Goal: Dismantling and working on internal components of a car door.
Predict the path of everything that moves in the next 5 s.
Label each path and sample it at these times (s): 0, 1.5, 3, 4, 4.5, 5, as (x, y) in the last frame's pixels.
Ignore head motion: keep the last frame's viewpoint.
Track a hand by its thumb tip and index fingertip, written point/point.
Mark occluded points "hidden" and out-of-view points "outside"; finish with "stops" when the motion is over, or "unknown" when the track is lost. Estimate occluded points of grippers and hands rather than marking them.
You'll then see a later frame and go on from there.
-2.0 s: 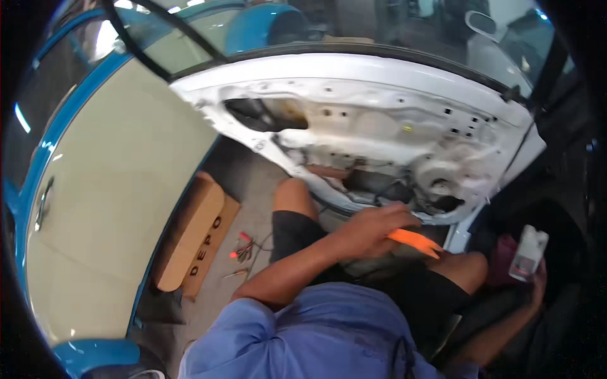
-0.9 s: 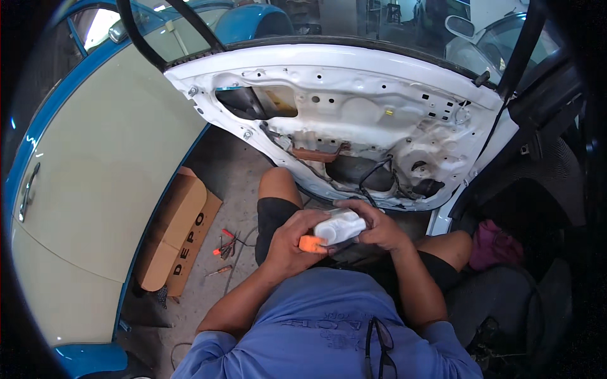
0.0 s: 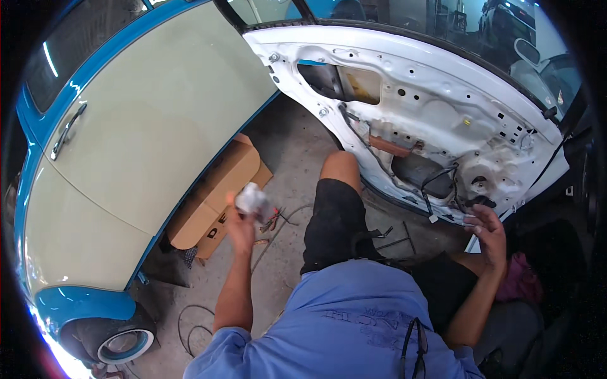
orange plastic pry tool: (230, 199) hidden (510, 204) (498, 136) (502, 127) (495, 133)
black rubber door seal: (539, 178) (539, 178) (539, 178) (493, 191) stops
left hand: (248, 208)/(234, 195) (253, 215)/(252, 207) (517, 211)/(515, 214) (495, 148)/(495, 140) (498, 141)/(497, 131) (493, 144)/(492, 135)
right hand: (474, 231)/(474, 207) (510, 248)/(510, 235) (506, 239)/(503, 235) (466, 211)/(465, 206) (470, 210)/(469, 205) (473, 209)/(472, 205)

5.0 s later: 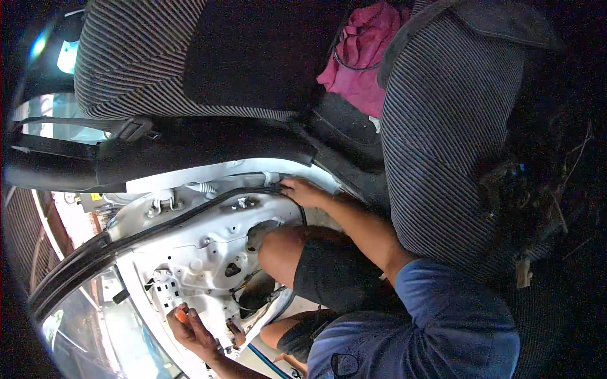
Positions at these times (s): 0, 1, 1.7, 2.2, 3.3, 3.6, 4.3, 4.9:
orange plastic pry tool: (181, 316) (194, 312) (201, 310) (203, 308) (210, 303) (212, 302) (217, 297) (240, 263)
left hand: (189, 312)/(184, 307) (202, 309)/(198, 305) (208, 310)/(205, 304) (211, 309)/(208, 302) (219, 306)/(212, 299) (220, 306)/(213, 298) (224, 301)/(218, 292) (241, 271)/(239, 260)
right hand: (283, 193)/(281, 188) (294, 196)/(291, 191) (295, 198)/(292, 194) (292, 197)/(290, 194) (288, 195)/(286, 192) (290, 194)/(286, 192) (290, 195)/(286, 193) (288, 200)/(284, 198)

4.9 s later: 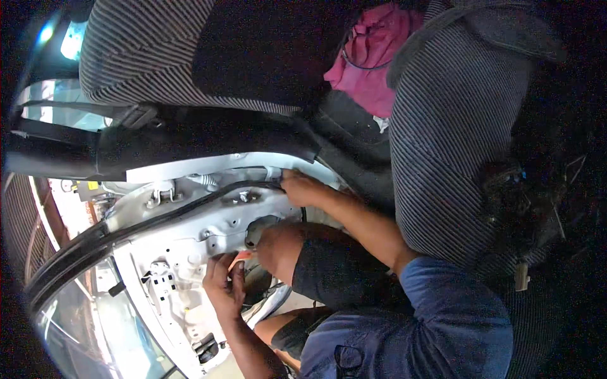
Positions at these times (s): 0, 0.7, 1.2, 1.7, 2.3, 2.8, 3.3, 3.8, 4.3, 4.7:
orange plastic pry tool: (239, 258) (234, 274) (232, 296) (239, 310) (243, 295) (241, 315) (241, 310) (242, 330) (250, 326) (257, 326)
left hand: (240, 265)/(238, 255) (235, 285)/(233, 275) (236, 305)/(231, 298) (242, 320)/(238, 313) (246, 305)/(241, 298) (245, 325)/(241, 319) (244, 323)/(240, 316) (250, 334)/(244, 326) (256, 330)/(251, 326) (262, 330)/(257, 327)
right hand: (288, 196)/(283, 194) (289, 193)/(283, 193) (279, 188)/(273, 184) (280, 187)/(275, 186) (282, 187)/(276, 187) (283, 184)/(270, 181) (282, 186)/(274, 182) (305, 207)/(301, 202) (297, 209)/(293, 204) (299, 215)/(296, 209)

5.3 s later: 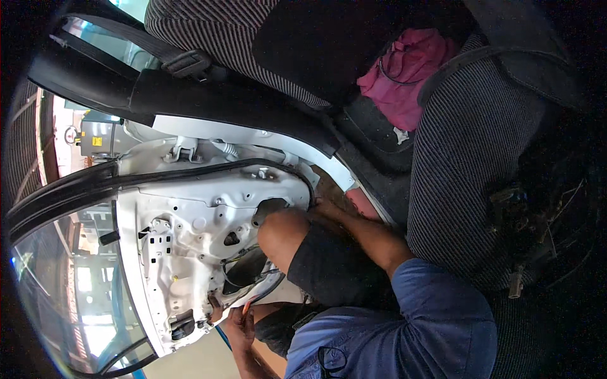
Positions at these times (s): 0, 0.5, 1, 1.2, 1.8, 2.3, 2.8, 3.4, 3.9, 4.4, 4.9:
orange plastic pry tool: (247, 307) (250, 307) (252, 308) (253, 309) (254, 309) (254, 310) (256, 310) (260, 310) (261, 308) (263, 308) (266, 309)
black rubber door seal: (265, 162) (266, 160) (267, 161) (266, 162) (268, 161) (267, 160) (268, 160) (269, 161) (272, 158) (276, 157) (277, 153)
left hand: (251, 313)/(247, 311) (255, 315)/(252, 312) (256, 315)/(253, 312) (258, 317)/(254, 312) (259, 318)/(255, 312) (258, 319)/(255, 312) (259, 318)/(256, 312) (264, 319)/(260, 312) (265, 318)/(263, 310) (264, 319)/(264, 311) (270, 317)/(268, 310)
right hand: (309, 211)/(303, 206) (310, 212)/(303, 207) (309, 215)/(302, 209) (309, 215)/(302, 209) (313, 212)/(310, 209) (312, 208)/(310, 206) (315, 210)/(310, 206) (310, 215)/(302, 208) (312, 210)/(305, 204) (314, 211)/(306, 204) (324, 209)/(319, 213)

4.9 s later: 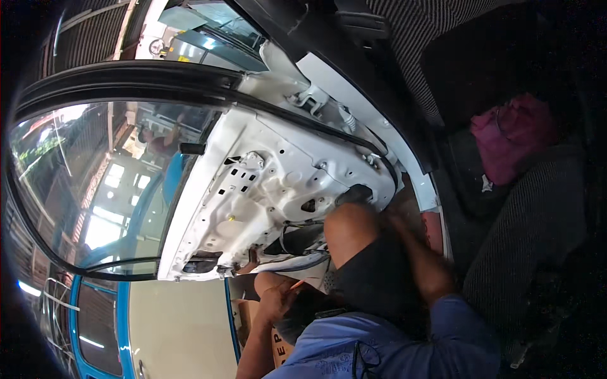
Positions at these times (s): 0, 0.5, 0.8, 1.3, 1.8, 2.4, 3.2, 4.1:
right hand: (384, 216)/(378, 218) (379, 213)/(375, 210) (377, 214)/(375, 208) stops

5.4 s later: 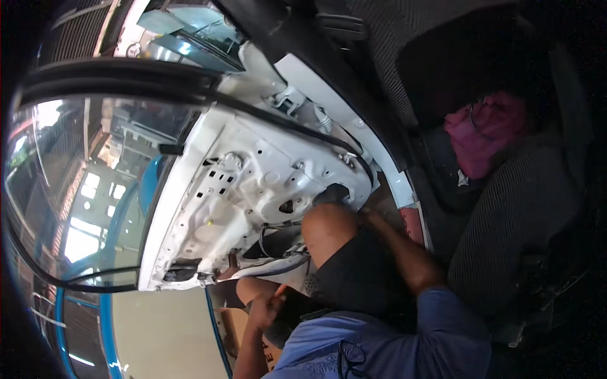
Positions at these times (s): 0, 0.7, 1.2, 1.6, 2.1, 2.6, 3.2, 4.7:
orange plastic pry tool: (280, 291) (271, 278) (279, 234) (191, 204) (177, 181) (165, 203) (192, 217) (183, 204)
black rubber door seal: (347, 148) (319, 137) (319, 137) (307, 258) (319, 253) (333, 245) (352, 242) (348, 240)
left hand: (281, 302)/(279, 302) (269, 280)/(279, 271) (272, 276)/(277, 267) (302, 249)/(307, 243) (322, 252)/(327, 249) (337, 246)/(338, 242) (351, 232)/(349, 225) (359, 237)/(361, 232)
right hand: (359, 213)/(356, 212) (338, 222)/(345, 214) (295, 253)/(289, 242) (192, 183)/(168, 193) (186, 169)/(171, 172) (168, 196)/(155, 195) (184, 197)/(171, 189) (174, 187)/(168, 189)

